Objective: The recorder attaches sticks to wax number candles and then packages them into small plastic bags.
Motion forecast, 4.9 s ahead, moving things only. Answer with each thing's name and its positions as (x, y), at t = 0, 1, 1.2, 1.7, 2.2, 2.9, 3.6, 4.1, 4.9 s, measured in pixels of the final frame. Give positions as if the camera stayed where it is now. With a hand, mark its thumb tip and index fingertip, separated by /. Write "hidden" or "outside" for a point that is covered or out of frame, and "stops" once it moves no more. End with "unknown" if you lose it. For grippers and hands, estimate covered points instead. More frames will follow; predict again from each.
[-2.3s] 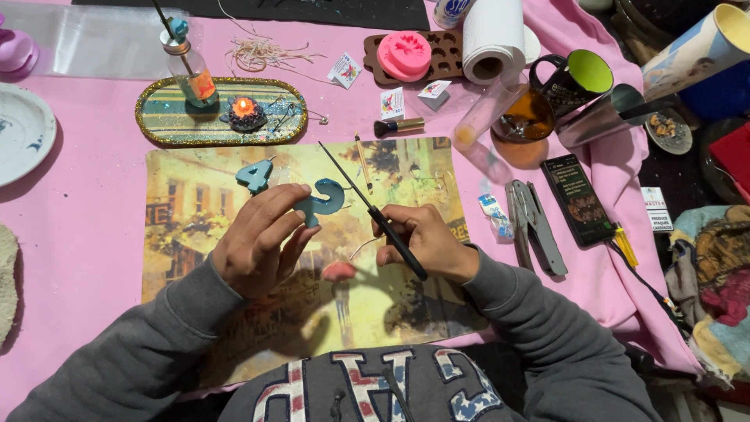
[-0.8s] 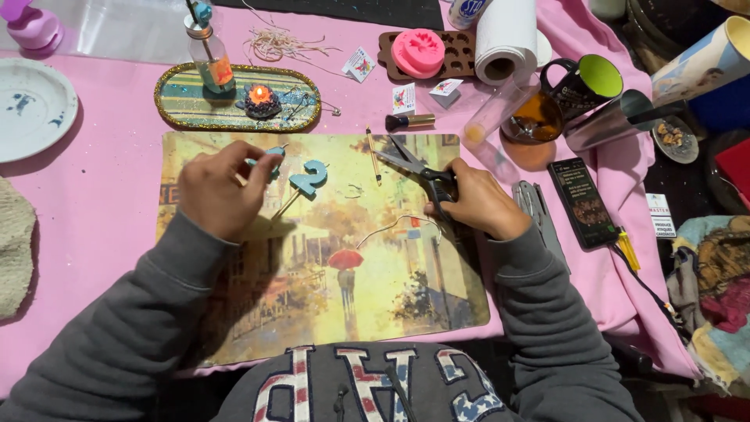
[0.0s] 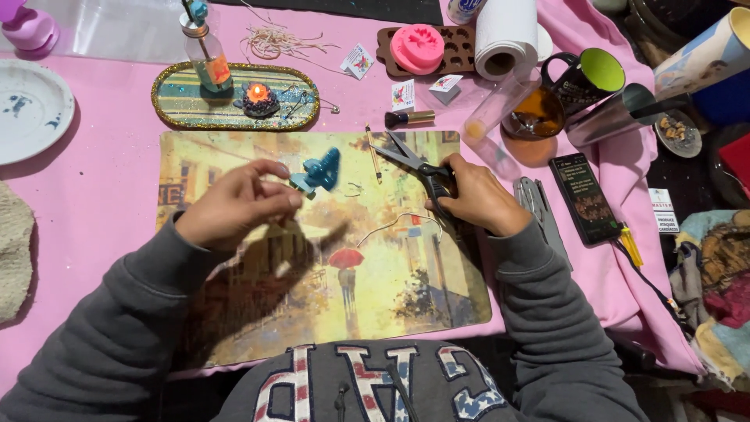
blue number 4 candle: (322, 169) (336, 170) (287, 148) (275, 155) (262, 153) stops
black-handled scissors: (422, 168) (418, 172) (415, 174) (419, 175) (404, 182) stops
left hand: (294, 203)/(286, 177) (307, 209)/(302, 187) (267, 179)/(257, 156) (262, 178)/(261, 162) (296, 185)/(289, 177) (305, 195)/(300, 188) (306, 195)/(301, 189) (304, 191)/(299, 184) (315, 181)/(310, 187)
right hand: (440, 202)/(440, 169) (438, 210)/(438, 165) (437, 207)/(438, 168) (429, 198)/(436, 168) (350, 113)/(322, 126) (218, 27)/(218, 67) (210, 28)/(215, 65) (215, 23)/(219, 68) (425, 156)/(385, 146)

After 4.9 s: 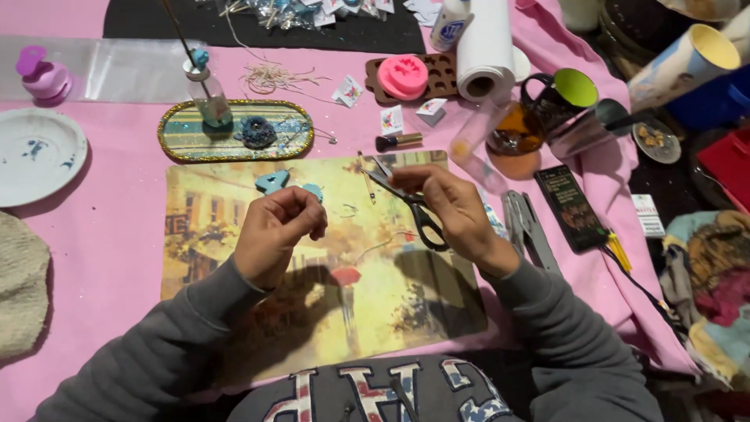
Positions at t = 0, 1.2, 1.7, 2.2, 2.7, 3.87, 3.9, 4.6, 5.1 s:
small clear plastic bag: hidden hidden hidden hidden (395, 174) (354, 258) (354, 249) (353, 178) (343, 184)
left hand: (326, 207)/(321, 212) (330, 269)/(334, 243) (331, 285)/(332, 246) (328, 277)/(338, 248) (326, 279)/(323, 243) (317, 293)/(305, 249) (316, 282)/(304, 239) (298, 190)/(275, 164) (288, 181)/(264, 167)
right hand: (426, 179)/(389, 172) (394, 289)/(357, 260) (417, 117)/(418, 112) (429, 95)/(421, 90) (415, 164)/(400, 134) (381, 228)/(390, 196) (383, 214)/(393, 184) (378, 181)/(385, 154) (373, 194)/(384, 158)

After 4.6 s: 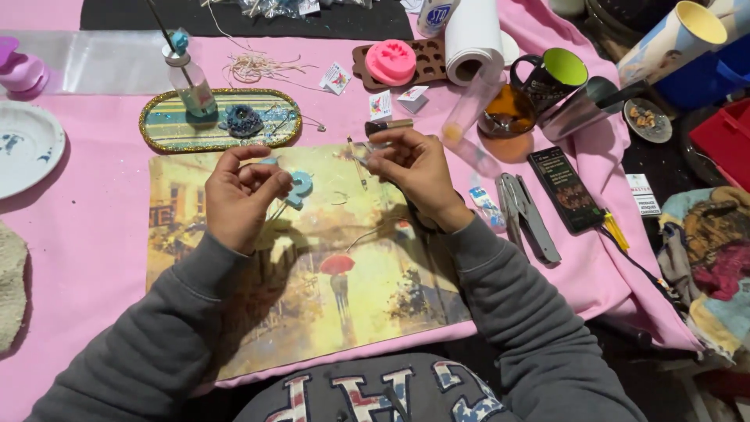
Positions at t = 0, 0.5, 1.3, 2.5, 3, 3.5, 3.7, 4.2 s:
small clear plastic bag: (342, 162) (332, 166) (340, 161) (338, 235) (337, 258) (312, 263) (336, 253) (344, 260)
left hand: (288, 175)/(265, 151) (277, 165)/(253, 152) (286, 174)/(257, 150) (320, 214)/(308, 172) (332, 232)/(333, 203) (328, 215)/(326, 221) (331, 221)/(329, 224) (334, 236)/(326, 246)
right hand: (367, 163)/(373, 137) (363, 176)/(372, 141) (361, 176)/(373, 150) (349, 211)/(347, 158) (344, 234)/(338, 213) (339, 220)/(346, 230) (339, 218)/(341, 218) (345, 213)/(353, 227)

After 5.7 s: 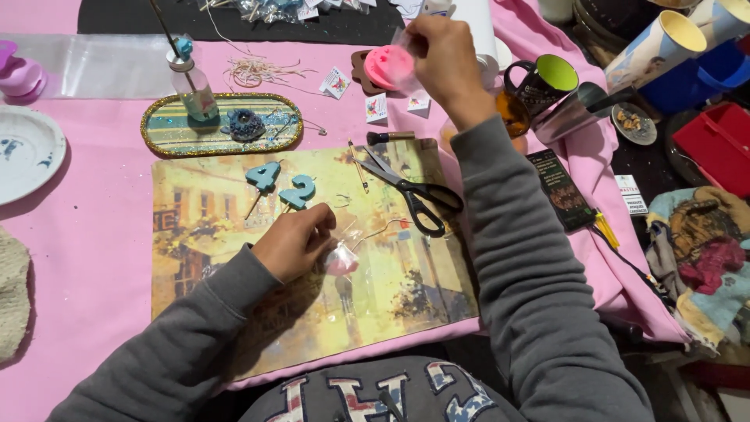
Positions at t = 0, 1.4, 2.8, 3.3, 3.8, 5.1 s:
small clear plastic bag: (342, 256) (351, 282) stops
small clear plastic bag: (404, 64) (335, 232) (372, 218) (344, 236) stops
yellow lighter: (606, 231) (606, 231) (606, 231) (606, 231) (594, 215) (365, 162)
left hand: (329, 244)/(328, 229) (320, 196)/(315, 190) (337, 231)/(332, 202) (323, 200)/(316, 188) (290, 191)/(280, 187) (258, 170)/(259, 159)
right hand: (420, 46)/(406, 34) (348, 205)/(351, 181) (386, 167)/(393, 154) (422, 164)/(423, 141) (596, 221)/(596, 218) (356, 143)/(338, 128)

